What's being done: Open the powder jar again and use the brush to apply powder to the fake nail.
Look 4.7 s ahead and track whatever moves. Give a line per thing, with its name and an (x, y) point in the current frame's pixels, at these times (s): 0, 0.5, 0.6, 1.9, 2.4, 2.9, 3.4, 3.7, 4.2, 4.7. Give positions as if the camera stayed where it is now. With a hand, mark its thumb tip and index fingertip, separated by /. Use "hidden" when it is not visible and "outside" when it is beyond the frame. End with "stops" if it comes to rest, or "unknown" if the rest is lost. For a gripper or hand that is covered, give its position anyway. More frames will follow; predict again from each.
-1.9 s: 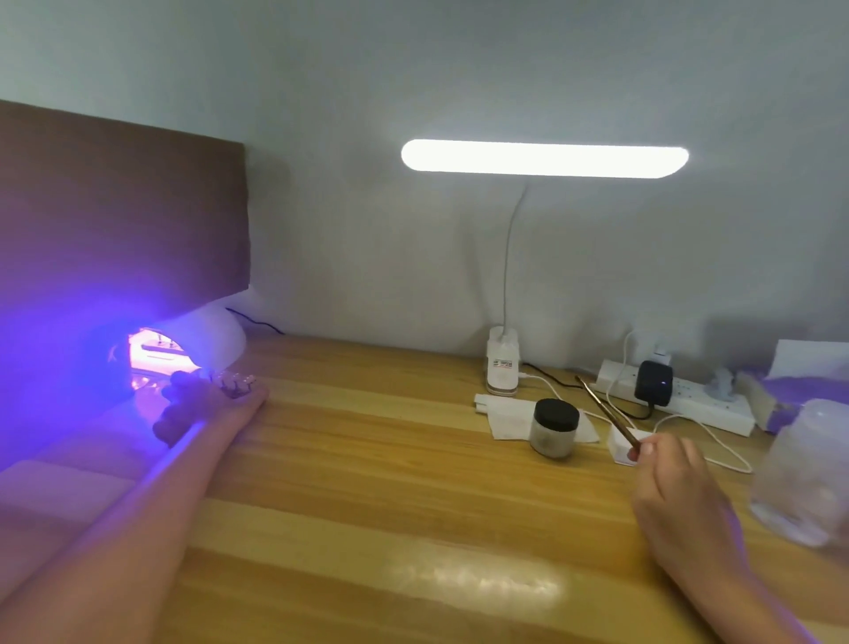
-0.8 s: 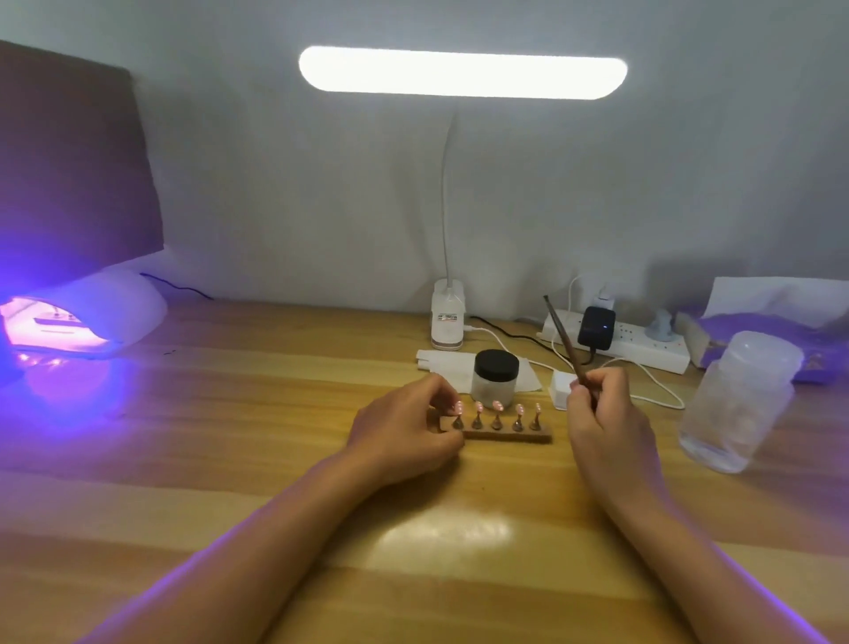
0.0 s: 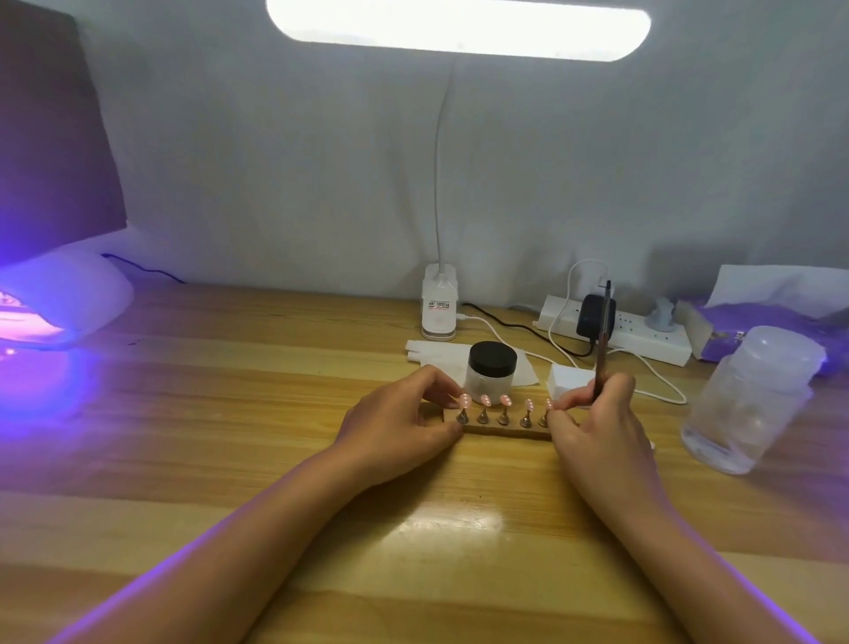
brown-handled nail brush: (602, 348) (594, 349) (594, 349) (545, 355) (581, 349) (605, 367) (599, 309) (570, 396) (573, 395) (557, 399)
small translucent powder jar: (490, 380) (490, 380) (489, 379) (480, 416) (475, 404) (435, 369) (437, 366) (452, 376) (481, 407) (480, 407)
black jar lid: (492, 357) (492, 357) (492, 357) (517, 394) (562, 373) (608, 399) (610, 407) (612, 413) (616, 425) (616, 425)
wooden nail display base: (501, 428) (503, 430) (503, 430) (510, 444) stops
left hand: (468, 423)/(467, 395) (476, 383)/(472, 350) (481, 387)/(483, 349) (520, 443)/(489, 381) (497, 416)/(484, 392) (474, 380)/(424, 346) (471, 388)/(419, 340) (492, 403)/(435, 346) (512, 439)/(467, 376) (512, 437)/(466, 374)
right hand: (554, 404)/(578, 394) (551, 412)/(573, 396) (550, 412)/(574, 397) (487, 399)/(515, 390) (545, 381)/(547, 365) (585, 400)/(633, 381) (600, 374)/(580, 332) (542, 380)/(543, 343) (543, 393)/(539, 389) (529, 395)/(524, 394)

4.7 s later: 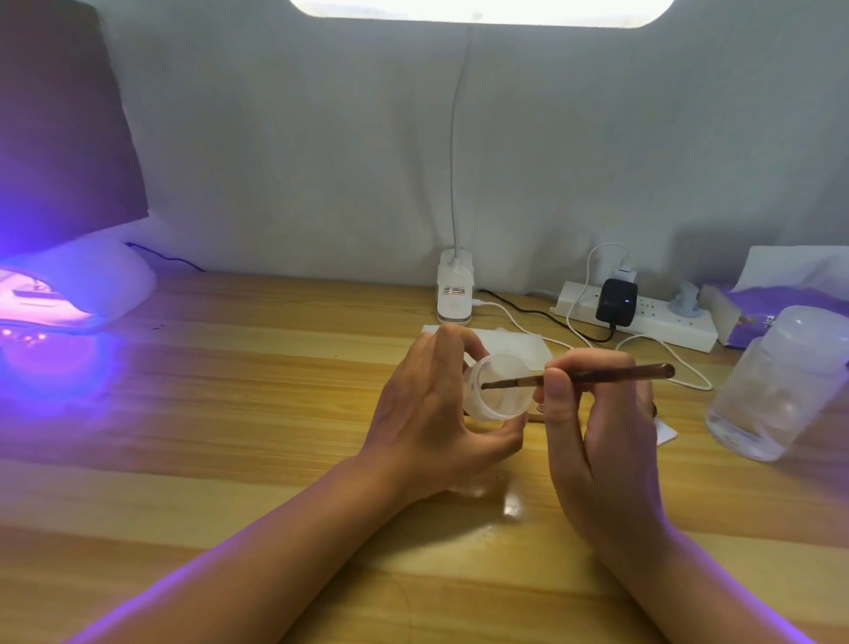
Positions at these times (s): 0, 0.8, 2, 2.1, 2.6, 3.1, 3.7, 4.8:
brown-handled nail brush: (578, 377) (601, 391) (592, 403) (600, 405) (625, 414) (609, 419) (628, 410) (609, 424)
small translucent powder jar: (497, 388) (413, 343) (425, 348) stops
pink fake nail on metal holder: (480, 396) (480, 396) (486, 399) (488, 411) (494, 416) stops
left hand: (530, 418)/(483, 356) (438, 350)/(402, 325) (483, 406)/(483, 399) (487, 420)/(489, 413) (501, 423)/(503, 419) stops
right hand: (549, 373)/(544, 372) (539, 371)/(566, 372) (553, 388)/(524, 374) (536, 369)/(530, 378) (536, 384)/(550, 402) (519, 394)/(534, 406) (543, 364)/(544, 393) (510, 388)/(526, 397)

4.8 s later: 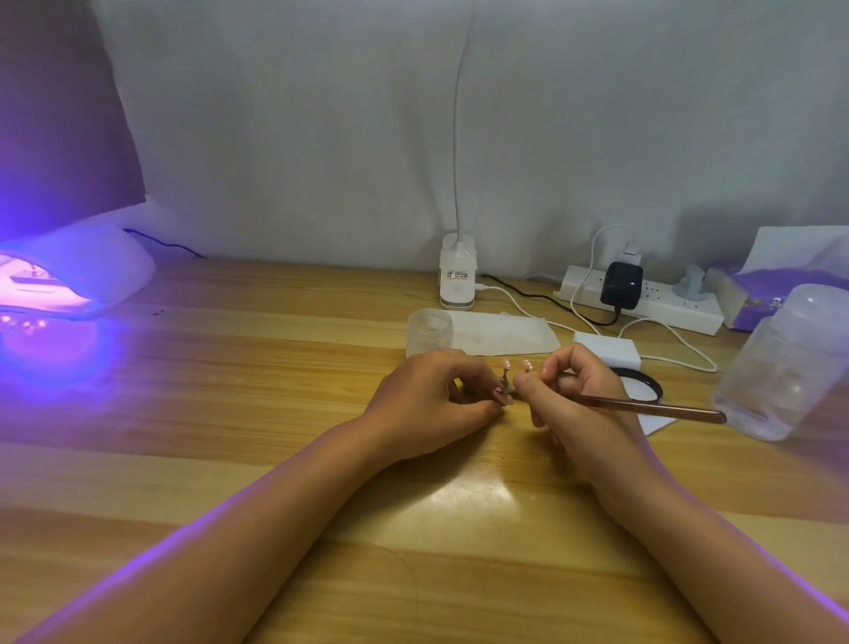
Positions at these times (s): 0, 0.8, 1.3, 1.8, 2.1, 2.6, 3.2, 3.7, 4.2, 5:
brown-handled nail brush: (616, 404) (615, 404) (617, 403) (633, 399) (616, 404) (616, 399) (634, 393) (633, 386) (614, 396) (617, 391)
right hand: (515, 368)/(532, 377) (512, 375)/(531, 382) (515, 366)/(535, 379) (533, 366)/(545, 374) (514, 372)/(530, 378) (515, 366)/(534, 378) (535, 363)/(549, 370) (536, 361)/(548, 378) (517, 373)/(533, 390) (521, 376)/(538, 387)

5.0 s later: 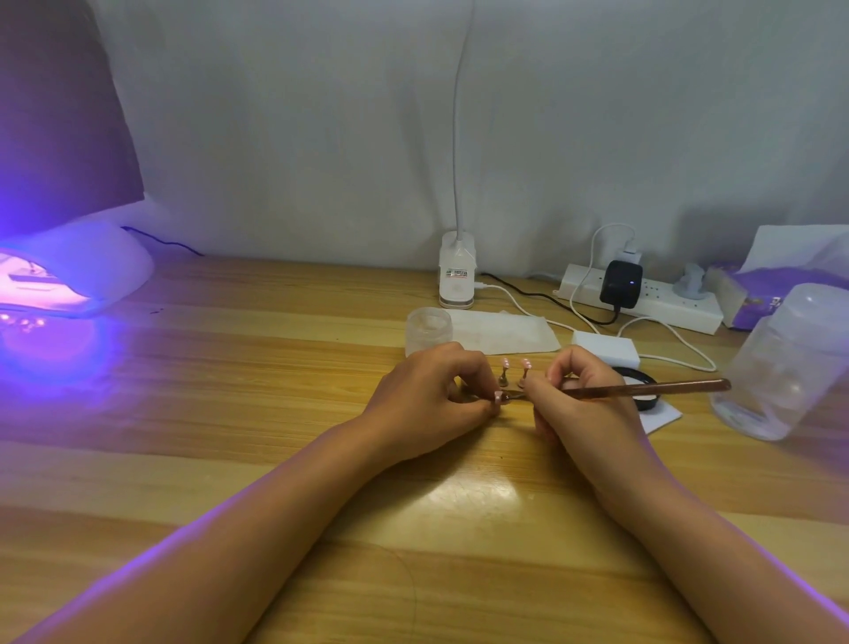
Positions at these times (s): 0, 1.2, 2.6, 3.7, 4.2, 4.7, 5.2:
brown-handled nail brush: (616, 390) (623, 390) (634, 392) (617, 396) (614, 397) (610, 395) (627, 394)
left hand: (500, 403)/(498, 398) (505, 410)/(508, 398) (504, 391)/(507, 392) (498, 396)/(508, 387) stops
right hand: (520, 376)/(537, 387) (526, 377)/(539, 394) (538, 357)/(549, 376) (528, 368)/(540, 385) (525, 362)/(538, 381) (527, 361)/(538, 380) (534, 359)/(547, 378)

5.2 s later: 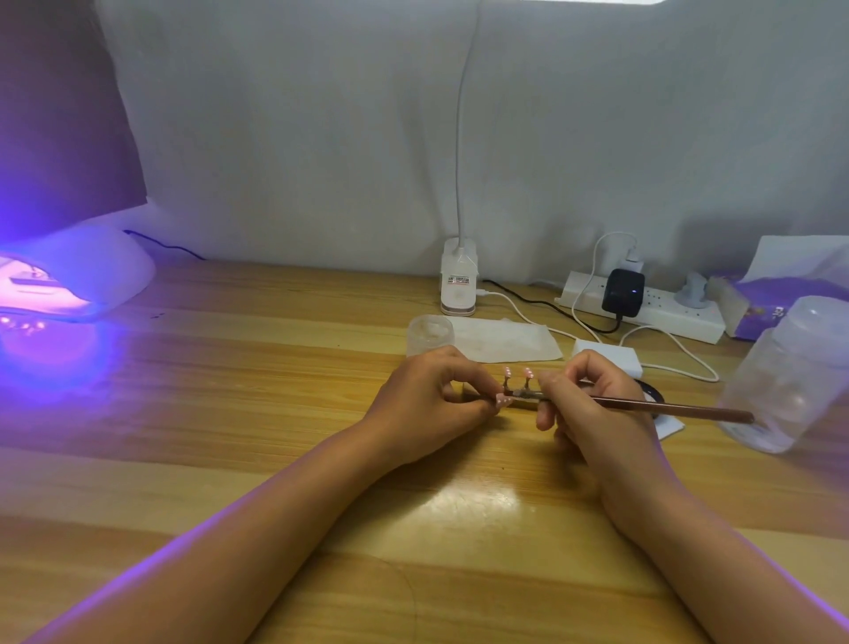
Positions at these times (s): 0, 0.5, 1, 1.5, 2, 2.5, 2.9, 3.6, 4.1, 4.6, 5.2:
pink fake nail on metal holder: (501, 400) (500, 394) (499, 391) (498, 390) (499, 390) (495, 396) (497, 396) (503, 391) (492, 378) (486, 372) (484, 381)
left hand: (500, 406)/(511, 393) (503, 404)/(509, 395) (501, 399)/(509, 391) (501, 400)/(509, 394) (499, 401)/(510, 394) (498, 401)/(508, 398) (499, 401)/(506, 396) (502, 402)/(510, 392) (497, 386)/(494, 379) (492, 380)/(492, 376) (496, 389)/(485, 384)
right hand: (537, 369)/(550, 388) (542, 367)/(553, 387) (542, 371)/(554, 389) (543, 376)/(559, 393) (537, 374)/(551, 391) (533, 379)/(547, 393) (532, 384)/(545, 397) (538, 364)/(552, 387) (552, 359)/(562, 385) (553, 353)/(555, 377) (552, 348)/(549, 371)

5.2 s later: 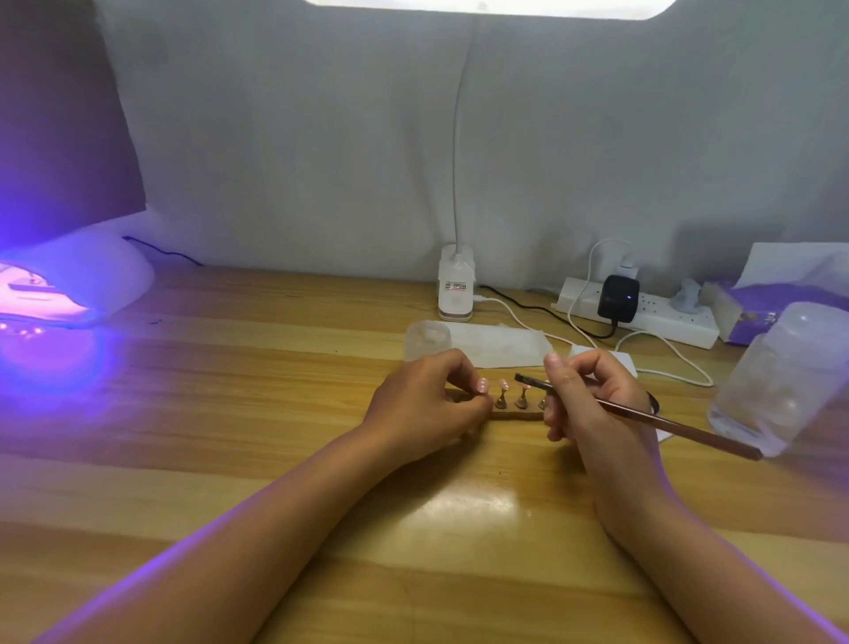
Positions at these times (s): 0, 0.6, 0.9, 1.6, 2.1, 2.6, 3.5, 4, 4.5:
pink fake nail on metal holder: (501, 394) (501, 394) (500, 387) (498, 389) (501, 393) (515, 417) (514, 415) (515, 414) (503, 405)
left hand: (493, 395)/(483, 390) (500, 395)/(496, 367) (505, 398)/(504, 377) (501, 396)/(504, 382) (504, 395)/(503, 385) (513, 424)/(513, 416) (510, 424)/(517, 418) (508, 422)/(513, 417) (501, 413)/(502, 410)
right hand: (548, 355)/(545, 378) (556, 356)/(543, 378) (586, 343)/(547, 382) (576, 347)/(535, 383) (573, 341)/(541, 380) (573, 349)/(544, 387) (543, 379)/(557, 405) (535, 388)/(552, 407) (546, 356)/(541, 385)

